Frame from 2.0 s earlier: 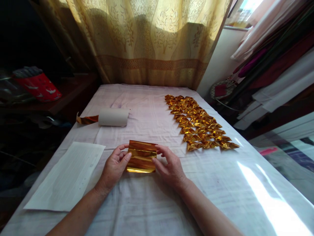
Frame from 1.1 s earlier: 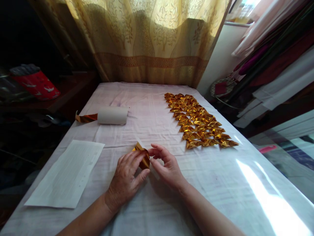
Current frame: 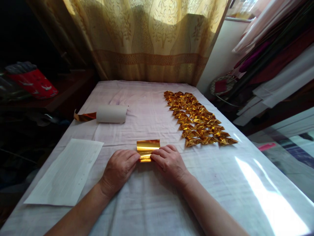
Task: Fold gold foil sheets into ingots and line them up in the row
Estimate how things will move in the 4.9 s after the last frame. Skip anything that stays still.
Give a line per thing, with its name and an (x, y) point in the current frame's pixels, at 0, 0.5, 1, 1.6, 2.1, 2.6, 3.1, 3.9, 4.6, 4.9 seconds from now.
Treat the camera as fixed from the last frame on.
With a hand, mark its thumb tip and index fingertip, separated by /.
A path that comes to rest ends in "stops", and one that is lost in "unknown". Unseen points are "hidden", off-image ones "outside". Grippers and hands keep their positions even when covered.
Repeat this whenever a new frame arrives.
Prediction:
gold foil sheet: (148, 150) (149, 151) (150, 150) (150, 149) (150, 149) (150, 150) (150, 149) (148, 149) (149, 156) (155, 158)
left hand: (137, 160)/(141, 158) (142, 161)/(142, 161) (140, 155)/(137, 159) (149, 166)/(152, 160) (149, 165)/(152, 159) (136, 168)/(141, 160) (141, 157)/(140, 148) (140, 156)/(140, 155) (137, 151)/(134, 138) (151, 173)/(153, 157)
right hand: (152, 158)/(149, 160) (157, 159)/(154, 159) (159, 155)/(161, 157) (160, 154)/(159, 149) (157, 154)/(159, 149) (162, 154)/(163, 149) (160, 156)/(162, 146) (162, 155)/(161, 145) (161, 150)/(160, 143) (162, 148)/(162, 141)

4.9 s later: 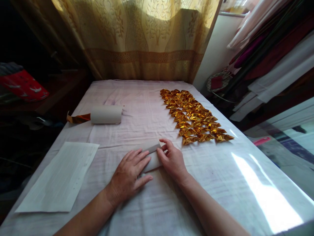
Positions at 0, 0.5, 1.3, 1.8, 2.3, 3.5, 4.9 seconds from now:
gold foil sheet: (152, 158) (149, 157) (146, 153) (145, 151) (146, 151) (146, 151) (146, 139)
left hand: (148, 174)/(150, 157) (146, 170)/(149, 157) (139, 159)/(143, 156) (149, 170)/(151, 158) (148, 170)/(150, 158) (148, 170)/(150, 159) (139, 158)/(141, 150)
right hand: (159, 148)/(158, 141) (165, 161)/(155, 154) (155, 153)/(154, 154) (155, 151)/(154, 152) (156, 150)/(155, 150) (156, 155)/(153, 150) (141, 159)/(136, 146)

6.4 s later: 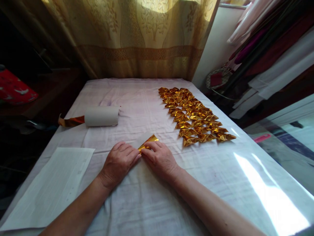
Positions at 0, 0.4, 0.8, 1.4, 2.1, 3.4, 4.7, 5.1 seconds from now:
gold foil sheet: (146, 142) (146, 144) (146, 143) (145, 144) (145, 145) (144, 147) (137, 150) (137, 150)
left hand: (140, 154)/(139, 154) (138, 155)/(137, 155) (139, 152)/(137, 155) (139, 151)/(136, 154) (138, 151)/(136, 153) (134, 150)/(137, 151) (138, 171)/(142, 158) (139, 171)/(143, 158)
right hand: (144, 154)/(142, 153) (145, 153)/(144, 155) (146, 150)/(145, 153) (147, 150)/(145, 152) (150, 151)/(146, 152) (154, 148)/(148, 145) (147, 153)/(148, 155) (145, 153)/(148, 155)

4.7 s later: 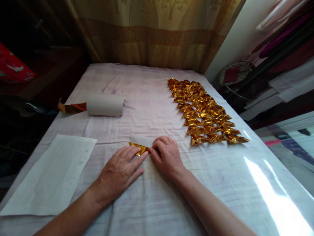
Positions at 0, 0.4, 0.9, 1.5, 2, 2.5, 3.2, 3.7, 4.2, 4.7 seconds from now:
gold foil sheet: (141, 145) (141, 145) (141, 145) (141, 147) (140, 149) (142, 153) (143, 152) (141, 149) (140, 150) (144, 150)
left hand: (142, 167)/(147, 154) (142, 166)/(147, 154) (143, 166)/(147, 154) (140, 166)/(146, 156) (131, 153)/(135, 147) (136, 156)/(137, 151) (136, 156)/(136, 156) (134, 152)/(134, 149) (135, 152)/(136, 150) (134, 154)/(136, 152)
right hand: (151, 148)/(153, 151) (150, 149)/(152, 150) (154, 147)/(150, 147) (149, 155)/(146, 150) (145, 158)/(147, 154) (145, 157)/(148, 153) (150, 151)/(149, 153) (150, 146)/(152, 149) (143, 155)/(140, 143) (153, 157)/(152, 141)

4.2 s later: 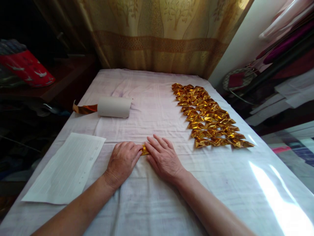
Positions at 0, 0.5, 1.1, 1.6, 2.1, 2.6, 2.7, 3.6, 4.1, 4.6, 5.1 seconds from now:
gold foil sheet: (145, 150) (149, 150) (145, 149) (148, 148) (153, 147) (155, 149) (160, 149) (154, 148) stops
left hand: (141, 151)/(141, 150) (140, 153)/(142, 151) (135, 154)/(138, 154) (143, 153)/(143, 149) (152, 150)/(151, 145) (150, 151)/(158, 142) (152, 151)/(160, 146) (147, 159)/(152, 153) (151, 157)/(152, 154) stops
right hand: (148, 154)/(145, 143) (158, 157)/(157, 142) (148, 164)/(148, 146) (152, 159)/(153, 145) (155, 158)/(153, 146) (163, 158)/(157, 145) (167, 156)/(158, 144) (158, 159)/(155, 161) (157, 153)/(156, 154) (156, 153)/(155, 154) (159, 151)/(157, 152)

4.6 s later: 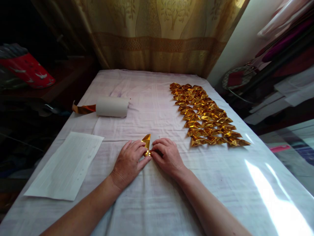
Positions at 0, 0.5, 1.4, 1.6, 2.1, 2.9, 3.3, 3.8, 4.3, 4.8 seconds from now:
left hand: (149, 156)/(148, 154) (149, 156)/(148, 154) (139, 151)/(144, 151) (142, 155)/(145, 152) (146, 155)/(145, 153) (147, 156)/(146, 153) (148, 156)/(146, 153) (148, 156)/(149, 149) (150, 168)/(154, 154) (149, 167)/(153, 157)
right hand: (152, 152)/(151, 152) (155, 149)/(153, 150) (163, 148)/(156, 143) (160, 148)/(155, 147) (158, 152)/(153, 152) (157, 150)/(154, 148) (157, 155)/(155, 156) (154, 151)/(156, 149) (156, 150)/(156, 148) (158, 147)/(155, 148)

